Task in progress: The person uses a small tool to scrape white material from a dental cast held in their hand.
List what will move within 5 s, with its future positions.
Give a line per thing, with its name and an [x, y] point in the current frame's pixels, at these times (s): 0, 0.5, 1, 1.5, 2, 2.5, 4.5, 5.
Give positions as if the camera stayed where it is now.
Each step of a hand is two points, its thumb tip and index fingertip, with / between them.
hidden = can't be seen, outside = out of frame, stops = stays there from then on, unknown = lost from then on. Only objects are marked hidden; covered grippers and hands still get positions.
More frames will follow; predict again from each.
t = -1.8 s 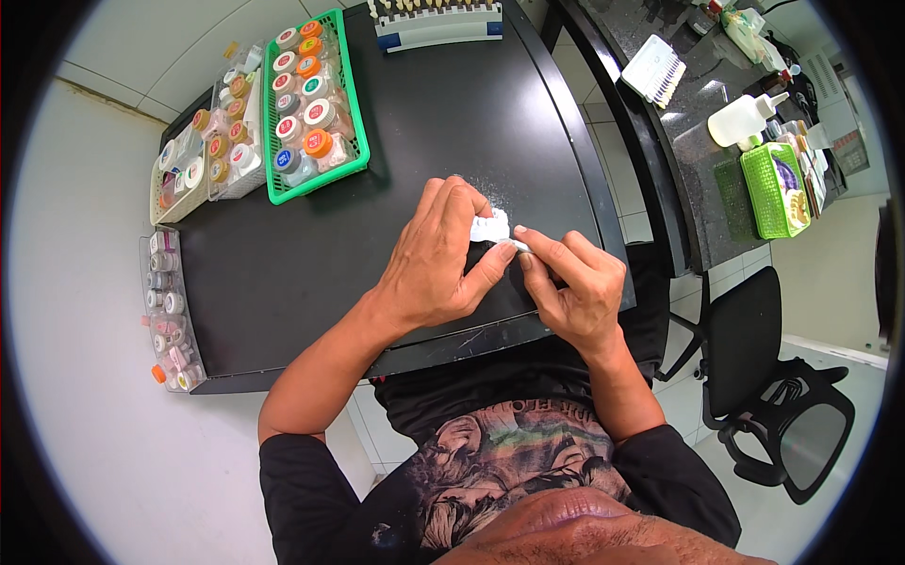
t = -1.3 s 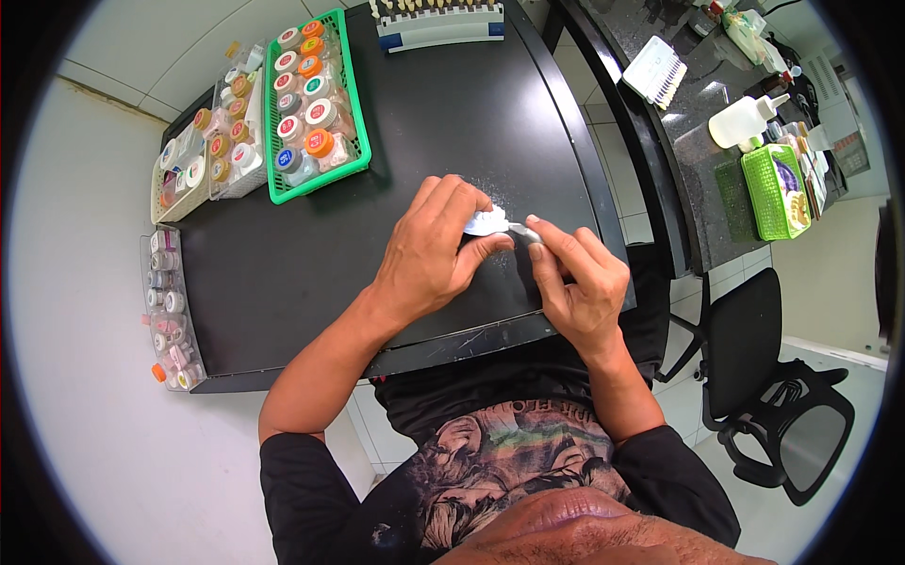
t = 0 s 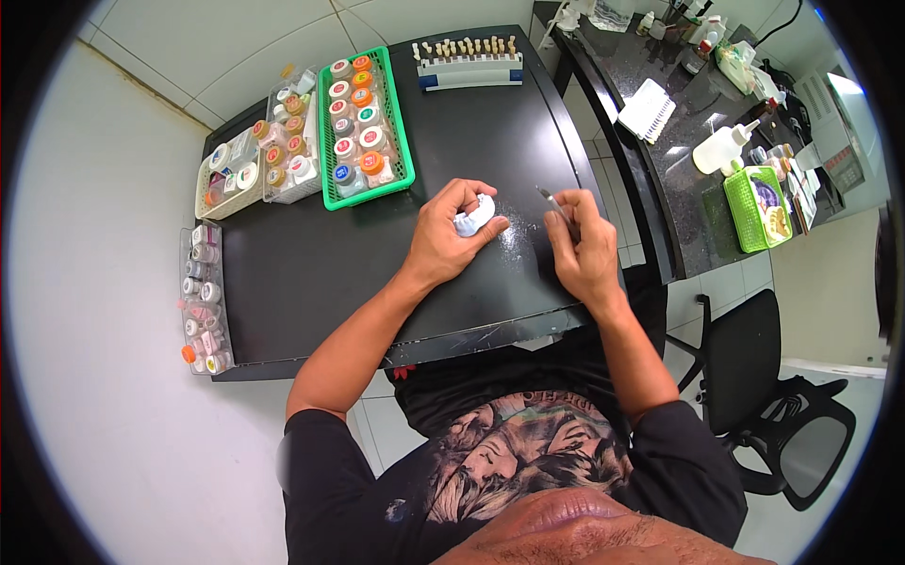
pale blue dental cast: [474, 216] [489, 221] [478, 228] [493, 224] [492, 227] [505, 230] [500, 235] [499, 236]
small metal scalpel: [559, 208] [560, 225] [557, 231] [556, 228] [553, 235] [550, 243] [533, 257] [533, 256]
left hand: [503, 221]/[470, 213] [508, 250]/[490, 212] [497, 245]/[503, 212] [515, 244]/[512, 195] [509, 244]/[516, 199] [520, 249]/[525, 219] [517, 260]/[516, 206] [517, 258]/[515, 210]
right hand: [548, 213]/[556, 204] [544, 222]/[549, 221] [541, 229]/[546, 227] [553, 233]/[550, 218] [551, 240]/[548, 227] [549, 249]/[551, 237] [536, 263]/[533, 250] [535, 262]/[534, 249]

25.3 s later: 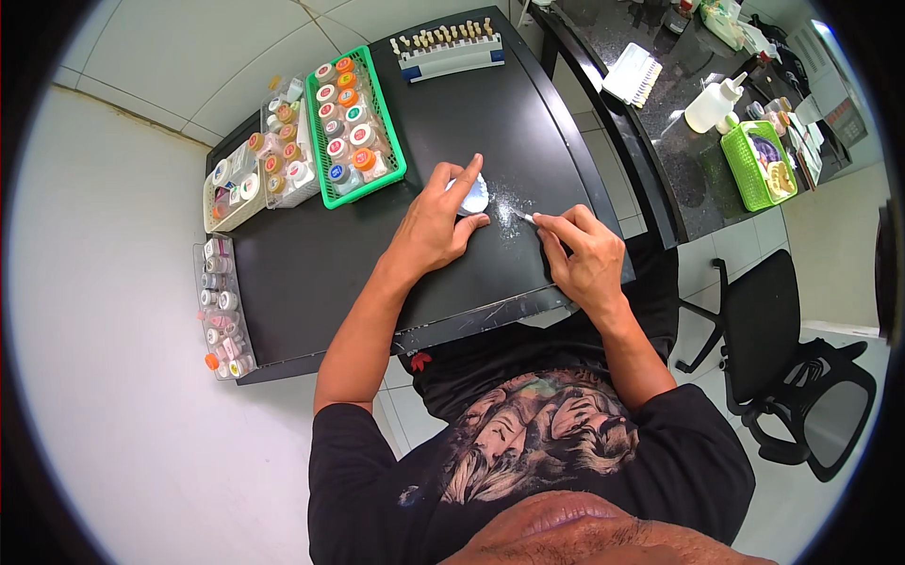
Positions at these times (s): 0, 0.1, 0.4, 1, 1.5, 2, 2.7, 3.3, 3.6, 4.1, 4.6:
pale blue dental cast: [470, 195] [470, 194] [467, 183] [458, 172] [468, 180] [467, 188] [466, 184] [467, 187] [464, 189] [462, 182] [467, 178]
small metal scalpel: [532, 219] [533, 217] [560, 190] [506, 89] [519, 147] [500, 134] [514, 148] [511, 175] [510, 173] [520, 120] [519, 182]
left hand: [484, 218]/[482, 153] [483, 218]/[479, 153] [493, 205]/[464, 151] [490, 192]/[466, 136] [492, 201]/[463, 140] [484, 204]/[458, 154] [489, 204]/[466, 157] [485, 212]/[471, 161] [476, 214]/[471, 161] [474, 203]/[471, 149] [479, 199]/[479, 152]
right hand: [545, 228]/[539, 220] [545, 227]/[539, 218] [567, 203]/[556, 181] [504, 103]/[509, 91] [498, 170]/[499, 162] [504, 145]/[505, 143] [519, 157]/[524, 149] [521, 180]/[530, 168] [520, 176]/[529, 167] [519, 130]/[529, 125] [529, 186]/[518, 173]

